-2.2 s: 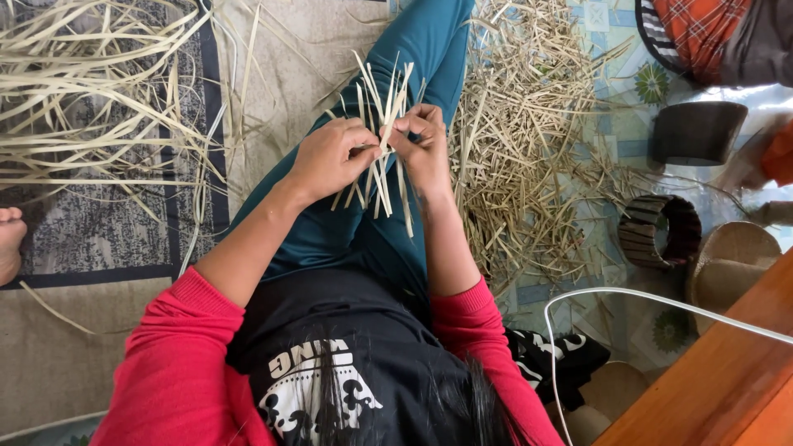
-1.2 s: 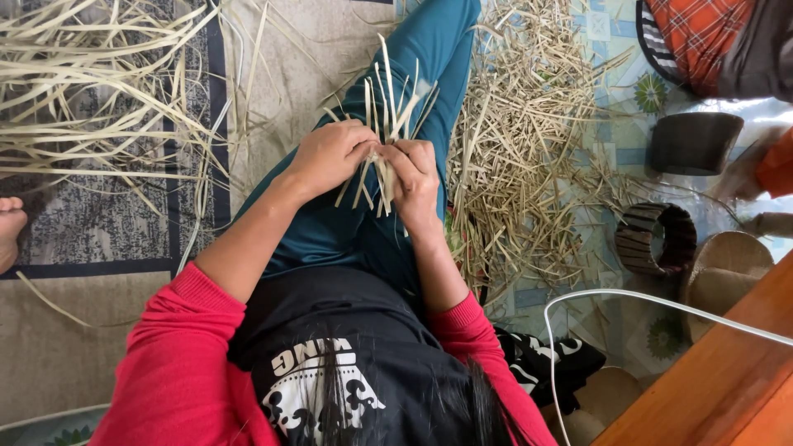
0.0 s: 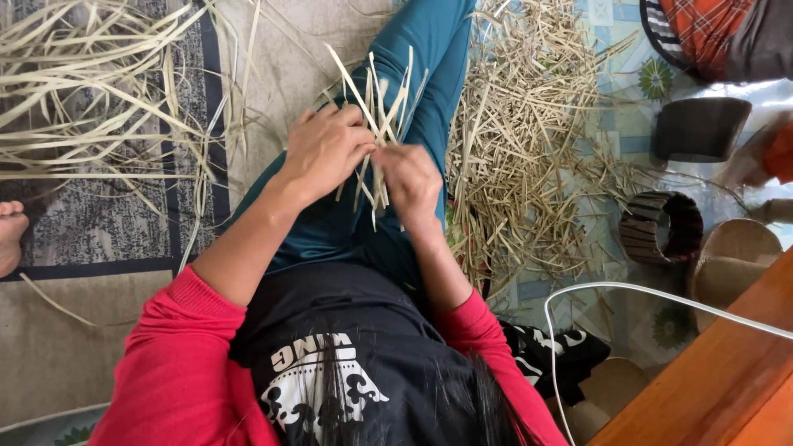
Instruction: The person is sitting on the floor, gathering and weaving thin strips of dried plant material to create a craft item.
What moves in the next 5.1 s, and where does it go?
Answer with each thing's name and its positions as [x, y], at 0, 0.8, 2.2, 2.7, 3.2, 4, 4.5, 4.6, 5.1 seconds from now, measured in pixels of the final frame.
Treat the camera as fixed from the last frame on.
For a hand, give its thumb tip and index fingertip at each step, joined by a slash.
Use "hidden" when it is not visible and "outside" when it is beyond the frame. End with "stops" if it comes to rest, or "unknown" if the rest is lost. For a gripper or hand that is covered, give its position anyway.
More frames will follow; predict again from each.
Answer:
small woven piece of dried leaf strips: [374, 140] [382, 144] [378, 143] [380, 144] [379, 148] stops
left hand: [370, 147]/[362, 152] [376, 148]/[376, 144] [382, 150]/[365, 154] [380, 151]/[363, 157] [374, 148]/[377, 150] [382, 154]/[376, 158] [392, 173]/[374, 160] [392, 160]/[364, 160] [387, 144]/[373, 156]
right hand: [381, 154]/[373, 155] [390, 148]/[391, 141] [391, 157]/[383, 153] [383, 145]/[388, 146] [383, 173]/[371, 163] [392, 156]/[406, 155] [386, 163]/[389, 162] [392, 154]/[386, 159] [389, 146]/[391, 143]

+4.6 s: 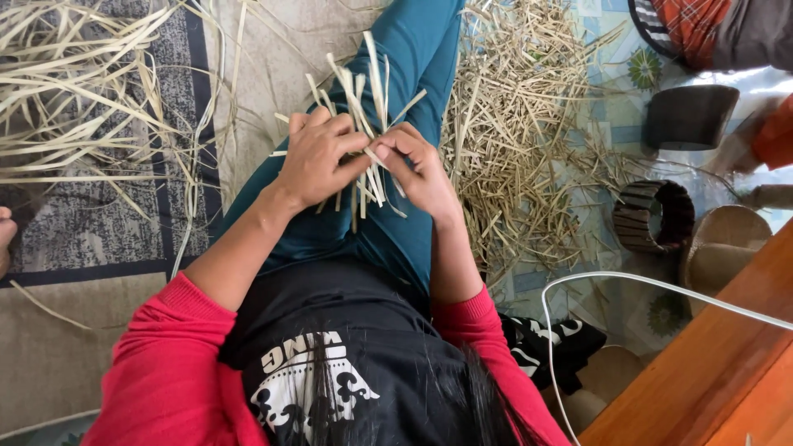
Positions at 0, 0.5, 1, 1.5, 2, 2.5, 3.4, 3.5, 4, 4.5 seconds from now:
small woven piece of dried leaf strips: [369, 146] [370, 146] [360, 146] [354, 145] [364, 144] [362, 145] [356, 148] [356, 147] [365, 140] [384, 120]
left hand: [378, 156]/[351, 157] [372, 140]/[359, 153] [359, 139]/[350, 145] [345, 125]/[362, 109] [362, 138]/[347, 141] [361, 147]/[350, 151] [340, 156]/[334, 155] [344, 156]/[338, 149] [366, 142]/[353, 147] [378, 118]/[373, 127]
right hand: [377, 149]/[372, 155] [375, 142]/[377, 139] [349, 165]/[353, 159] [345, 161]/[348, 155] [387, 150]/[380, 143] [358, 160]/[374, 167] [351, 164]/[358, 164] [350, 163]/[357, 161] [351, 158]/[384, 147] [365, 179]/[407, 127]

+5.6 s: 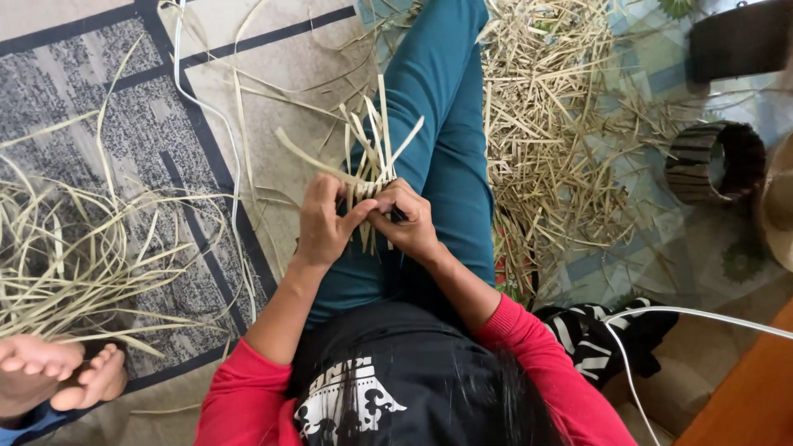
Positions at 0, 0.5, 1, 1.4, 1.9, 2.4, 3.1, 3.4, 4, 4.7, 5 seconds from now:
small woven piece of dried leaf strips: [368, 186] [374, 181] [375, 174] [375, 173] [380, 174] [380, 172] [384, 173] stops
left hand: [377, 200]/[343, 201] [374, 192]/[359, 195] [371, 194]/[348, 160] [375, 185]/[367, 167] [379, 182]/[364, 170] [381, 180]/[367, 170] [384, 183]/[372, 173] [381, 179]/[375, 178] [371, 176]/[381, 177] [377, 183]/[376, 179] [377, 183]/[375, 180]
right hand: [364, 207]/[375, 210] [374, 193]/[371, 199] [372, 197]/[371, 200] [375, 199]/[374, 201] [382, 196]/[380, 199] [379, 194]/[377, 197] [386, 200]/[393, 195] [394, 184]/[394, 174] [397, 186]/[410, 172] [395, 188]/[402, 174] [388, 188]/[396, 176]

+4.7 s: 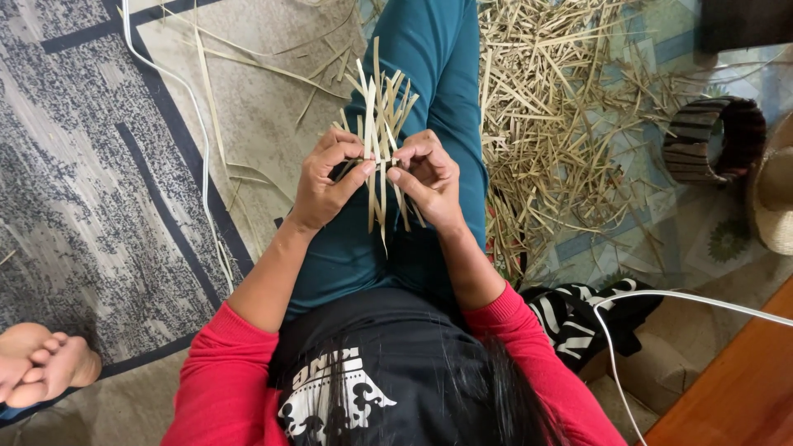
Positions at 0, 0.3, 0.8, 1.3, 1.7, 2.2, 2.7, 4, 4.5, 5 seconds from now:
left hand: [370, 164]/[370, 160] [370, 164]/[368, 161] [369, 162]/[369, 158] [376, 165]/[373, 161] [381, 176]/[334, 164] [388, 174]/[355, 154] [368, 167]/[362, 152] [373, 152]/[362, 161] [373, 155]/[365, 159] [377, 157]/[370, 161]
right hand: [390, 169]/[398, 154] [382, 170]/[391, 157] [377, 171]/[387, 154] [384, 162]/[385, 161] [382, 170]/[387, 170] [383, 171]/[400, 155] [383, 165]/[380, 155] [376, 152]/[396, 166] [375, 149]/[381, 135] [374, 158]/[387, 153]

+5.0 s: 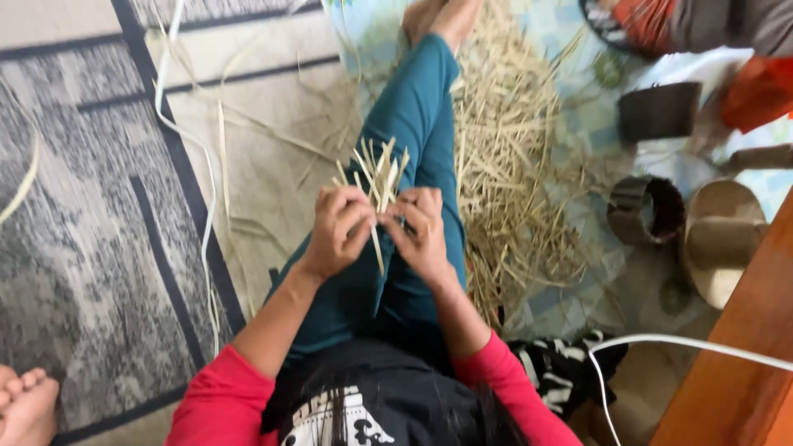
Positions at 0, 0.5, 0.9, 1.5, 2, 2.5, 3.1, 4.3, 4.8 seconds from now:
small woven piece of dried leaf strips: [378, 208] [374, 217] [376, 217] [381, 210] [380, 219] stops
right hand: [374, 219]/[385, 215] [383, 246]/[372, 233] [381, 238]/[380, 230] [384, 221]/[397, 223] [382, 217]/[392, 215] [385, 229]/[385, 220] [380, 232]/[380, 228] [381, 239]/[390, 221] [387, 243]/[380, 234]

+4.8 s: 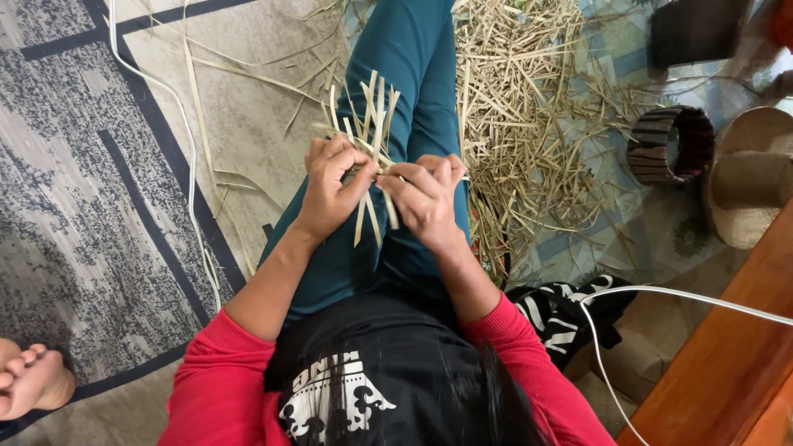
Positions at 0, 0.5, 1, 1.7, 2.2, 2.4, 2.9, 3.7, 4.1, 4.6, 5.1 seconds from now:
left hand: [379, 162]/[371, 173] [377, 167]/[373, 182] [373, 170]/[375, 174] [380, 174]/[375, 177] [374, 166]/[373, 176] [380, 179]/[373, 178] [377, 167]/[378, 184] [356, 153]/[361, 174] [369, 165]/[362, 178] [385, 176]/[376, 181] [335, 188]/[330, 167]
right hand: [384, 189]/[375, 179] [379, 167]/[388, 163] [378, 178]/[377, 176] [378, 164]/[383, 159] [383, 171]/[380, 167] [381, 172]/[378, 171] [384, 165]/[388, 152] [369, 196]/[373, 186] [376, 204]/[372, 196] [356, 213]/[382, 142] [351, 189]/[380, 151]

